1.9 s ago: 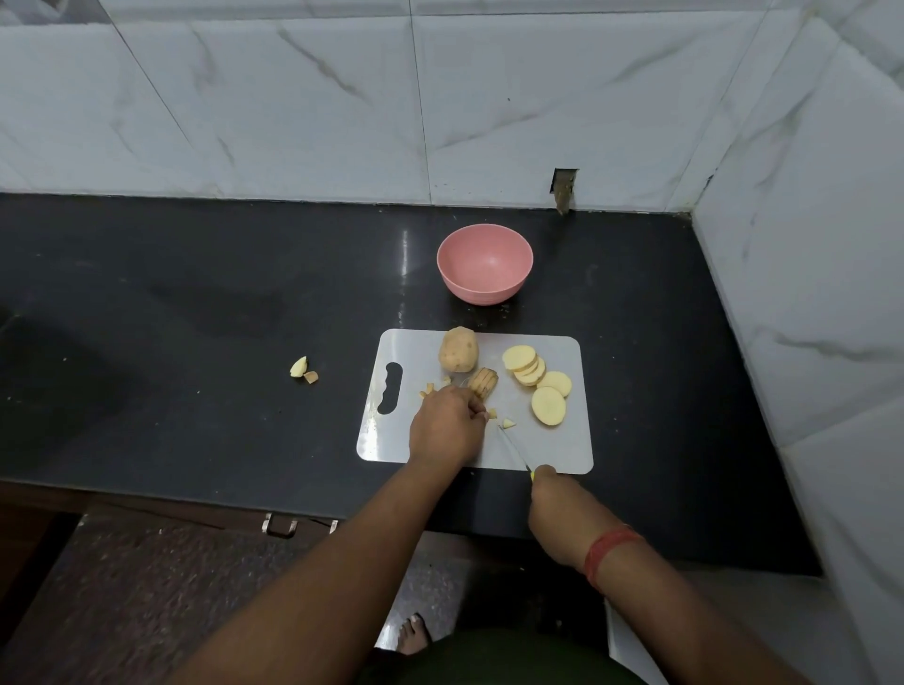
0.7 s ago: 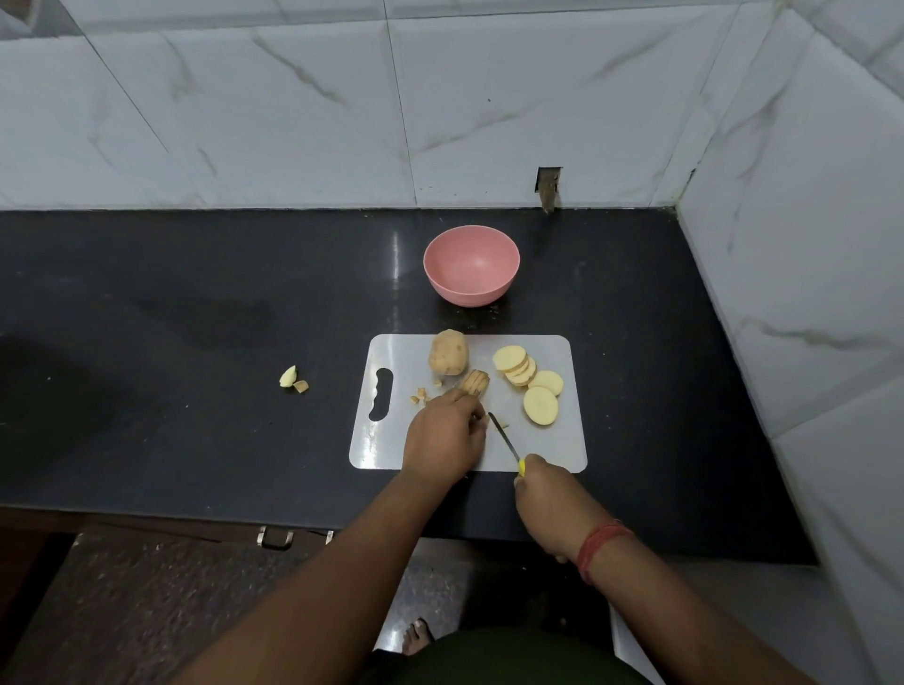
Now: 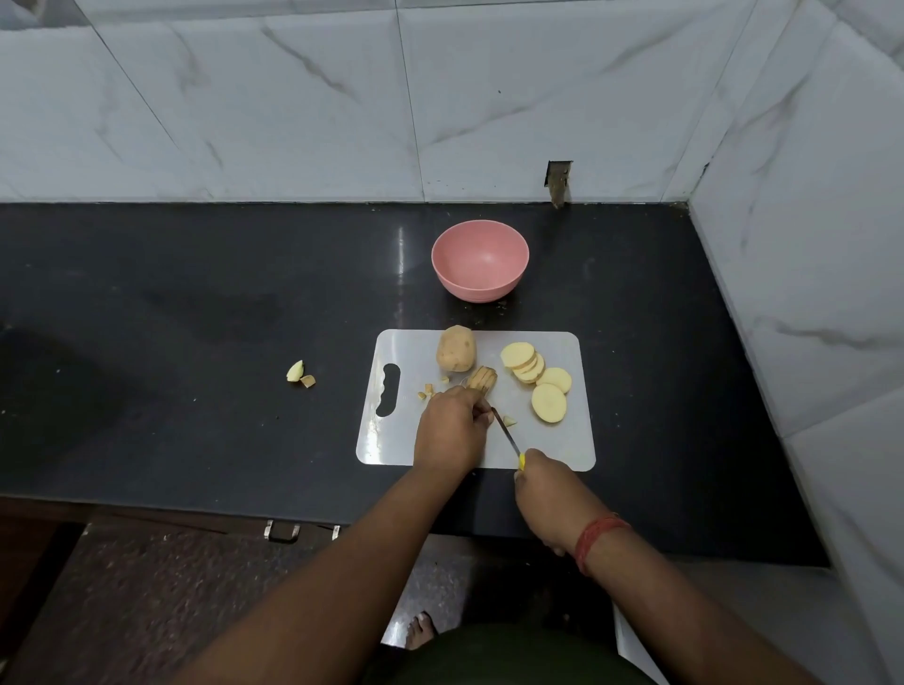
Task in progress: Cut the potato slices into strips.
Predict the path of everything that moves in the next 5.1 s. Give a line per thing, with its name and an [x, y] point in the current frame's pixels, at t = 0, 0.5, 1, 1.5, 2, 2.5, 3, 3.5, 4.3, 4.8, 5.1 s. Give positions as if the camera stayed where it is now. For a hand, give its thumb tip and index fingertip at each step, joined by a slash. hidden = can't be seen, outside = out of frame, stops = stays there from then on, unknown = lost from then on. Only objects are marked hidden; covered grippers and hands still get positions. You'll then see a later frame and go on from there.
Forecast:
yellow-handled knife: [516, 448] [528, 464] [531, 444] [536, 428] [544, 428] [548, 434] [551, 436] [555, 434] [551, 428] [547, 444] [542, 454]
small potato sliver: [489, 412] [491, 414] [431, 396] hidden hidden hidden hidden hidden hidden hidden hidden
small pale potato wedge: [510, 421] [510, 421] [510, 421] [510, 421] [510, 421] [510, 421] [517, 428] [523, 436] [516, 431] [508, 430] [509, 426]
left hand: [486, 413]/[486, 415] [484, 408]/[484, 410] [416, 403]/[422, 404] [469, 423]/[473, 419] [429, 400]/[431, 397] [421, 404]/[429, 398] [509, 440]/[515, 429] [514, 431]/[512, 429] [506, 430]/[514, 411] [504, 426]/[503, 422] [510, 423]/[504, 419]
right hand: [523, 473]/[525, 479] [538, 488]/[538, 491] [535, 461]/[541, 475] [537, 444]/[543, 461] [545, 445]/[548, 460] [550, 452]/[555, 468] [549, 454]/[557, 471] [554, 452]/[559, 468] [552, 447]/[554, 459] [549, 460]/[555, 475] [545, 472]/[553, 484]

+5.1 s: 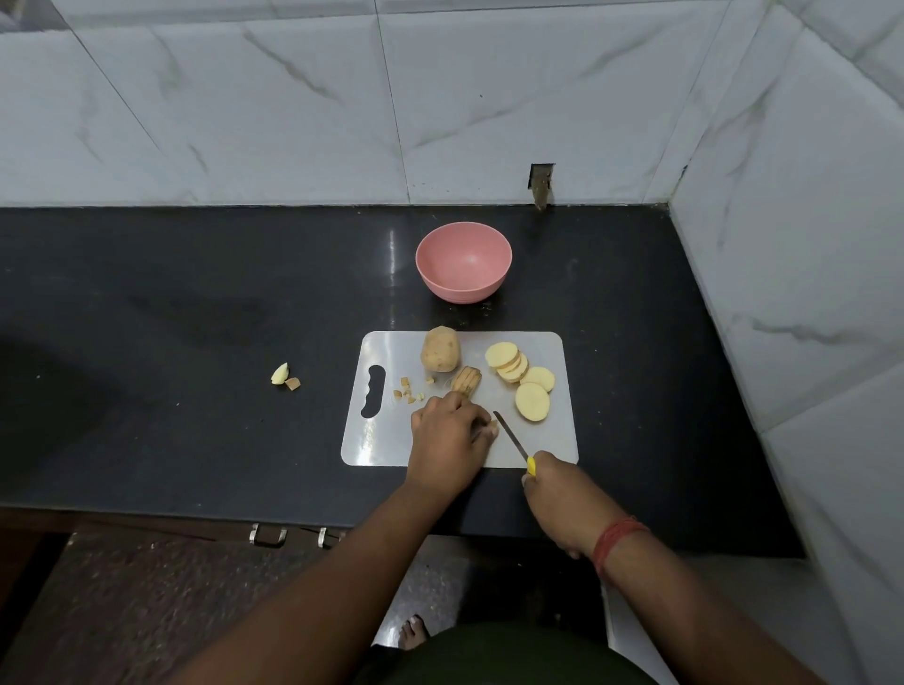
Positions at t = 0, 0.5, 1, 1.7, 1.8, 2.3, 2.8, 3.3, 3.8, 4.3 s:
yellow-handled knife: [524, 452] [521, 454] [520, 454] [522, 452] [522, 452] [539, 460] [537, 465] [525, 454] stops
right hand: [527, 469]/[535, 481] [527, 475]/[537, 484] [526, 475]/[533, 482] [532, 478]/[536, 479] [534, 478]/[538, 479] [551, 485]/[554, 488] [553, 497]/[553, 497] [535, 480]/[540, 488] [530, 482]/[535, 489] [533, 487]/[536, 484]

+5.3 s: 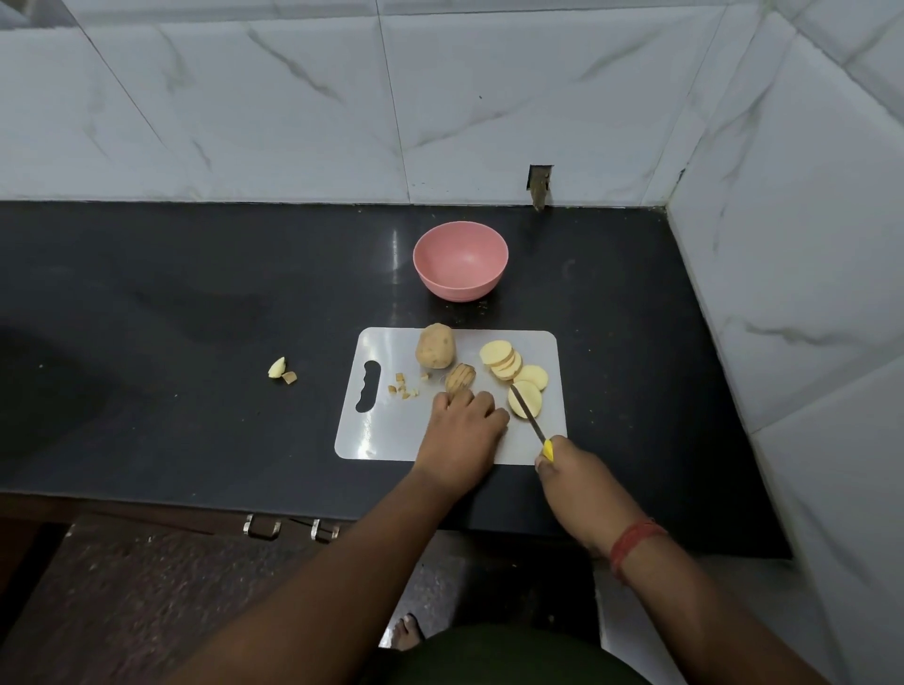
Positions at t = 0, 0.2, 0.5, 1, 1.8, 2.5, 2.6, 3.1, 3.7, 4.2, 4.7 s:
yellow-handled knife: [541, 436] [544, 439] [537, 433] [540, 432] [531, 435] [505, 427] [505, 427] [500, 428] [513, 448] [533, 465] [543, 457]
left hand: [493, 430]/[493, 426] [427, 423]/[432, 420] [418, 411]/[431, 389] [451, 405]/[461, 391] [495, 415]/[486, 384] [493, 421]/[482, 387] [494, 421]/[482, 386] [494, 420]/[479, 385] [493, 420]/[477, 388] [493, 426]/[482, 382] [491, 414]/[489, 402]
right hand: [539, 452]/[547, 467] [544, 455]/[550, 472] [538, 450]/[548, 468] [537, 449]/[545, 464] [529, 452]/[537, 465] [524, 466]/[518, 453] [523, 471]/[517, 454] [501, 458]/[501, 449] [517, 492]/[522, 498] [550, 501]/[545, 498] [551, 487]/[550, 488]

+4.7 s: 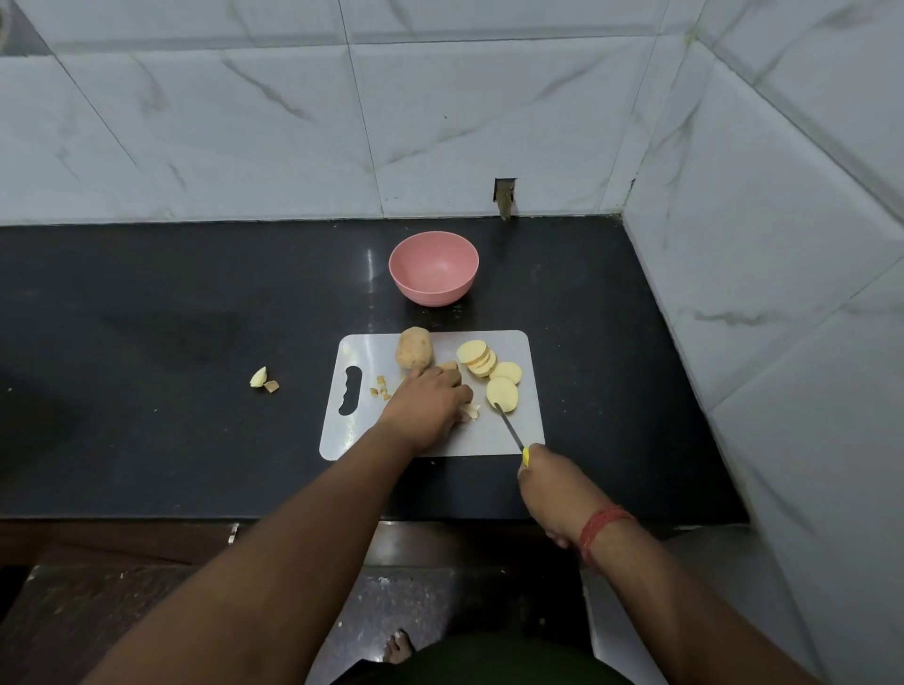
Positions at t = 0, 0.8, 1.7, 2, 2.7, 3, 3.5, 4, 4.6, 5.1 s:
yellow-handled knife: [520, 443] [505, 433] [502, 435] [498, 432] [483, 432] [494, 453] [475, 432] [486, 451] [469, 432] [474, 438]
left hand: [470, 408]/[467, 398] [465, 410]/[464, 407] [466, 408]/[466, 397] [464, 417]/[459, 393] [461, 409]/[458, 402] [462, 406]/[460, 397] [454, 407]/[450, 405] [455, 407]/[449, 406] [449, 409]/[444, 412] [449, 409]/[445, 414]
right hand: [528, 471]/[528, 472] [515, 455]/[516, 460] [512, 456]/[513, 461] [505, 454]/[508, 458] [500, 475]/[492, 461] [503, 482]/[500, 475] [496, 480]/[487, 462] [497, 478]/[495, 474] [491, 478]/[479, 463] [486, 473]/[483, 464]

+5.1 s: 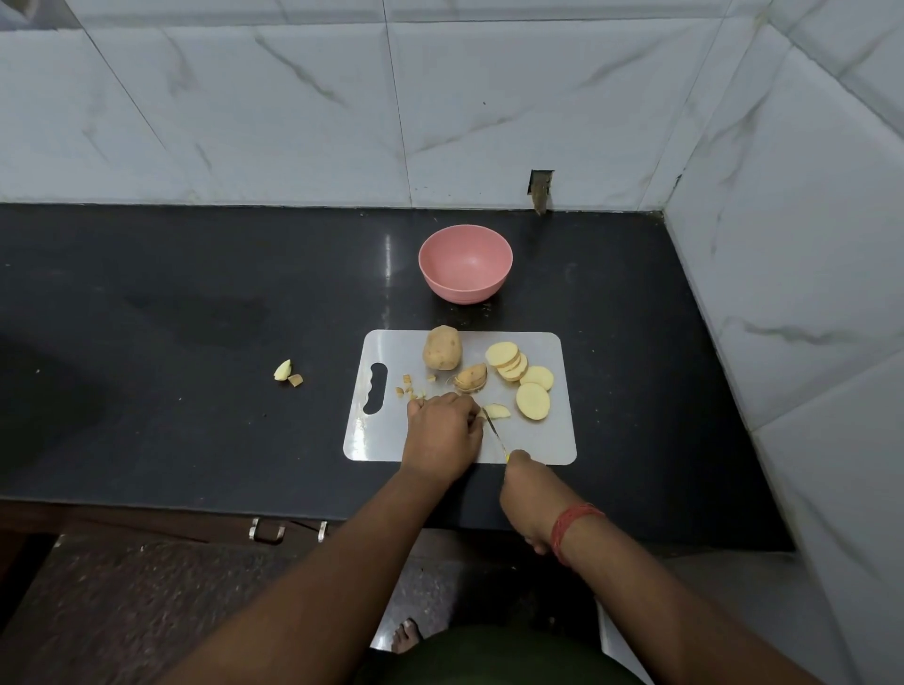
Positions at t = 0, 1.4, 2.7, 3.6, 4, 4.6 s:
yellow-handled knife: [503, 446] [527, 420] [526, 433] [514, 424] [511, 428] [504, 424]
brown-skinned potato end slice: [472, 377] [478, 374] [483, 413] [490, 407] stops
left hand: [477, 413]/[472, 418] [467, 377]/[472, 350] [479, 412]/[475, 405] [488, 409]/[482, 395] stops
right hand: [515, 483]/[512, 474] [528, 440]/[526, 448] [527, 454]/[529, 462] [524, 455]/[517, 451] [522, 457]/[518, 457] [511, 454]/[511, 461]

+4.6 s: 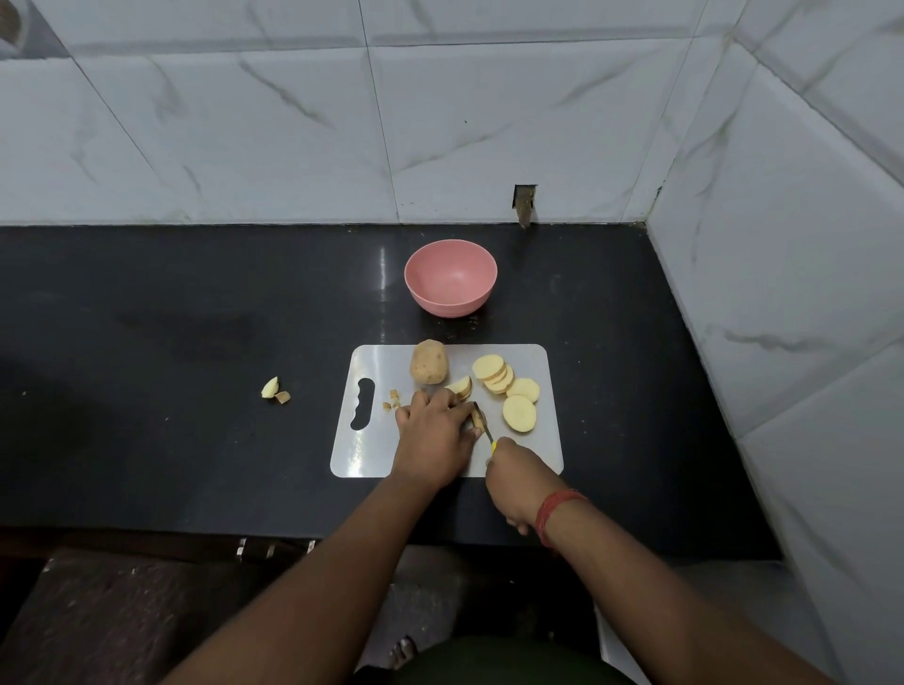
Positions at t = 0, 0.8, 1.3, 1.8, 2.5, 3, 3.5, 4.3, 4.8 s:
yellow-handled knife: [490, 438] [493, 438] [494, 445] [527, 469] [520, 450] [517, 446] [501, 442] [508, 448] [490, 444]
right hand: [497, 468]/[497, 475] [503, 473]/[498, 467] [503, 484]/[497, 482] [542, 492]/[536, 493] [525, 475]/[526, 480] [523, 471]/[520, 475] [513, 477]/[509, 475] [518, 486]/[516, 478] [506, 485]/[501, 472]

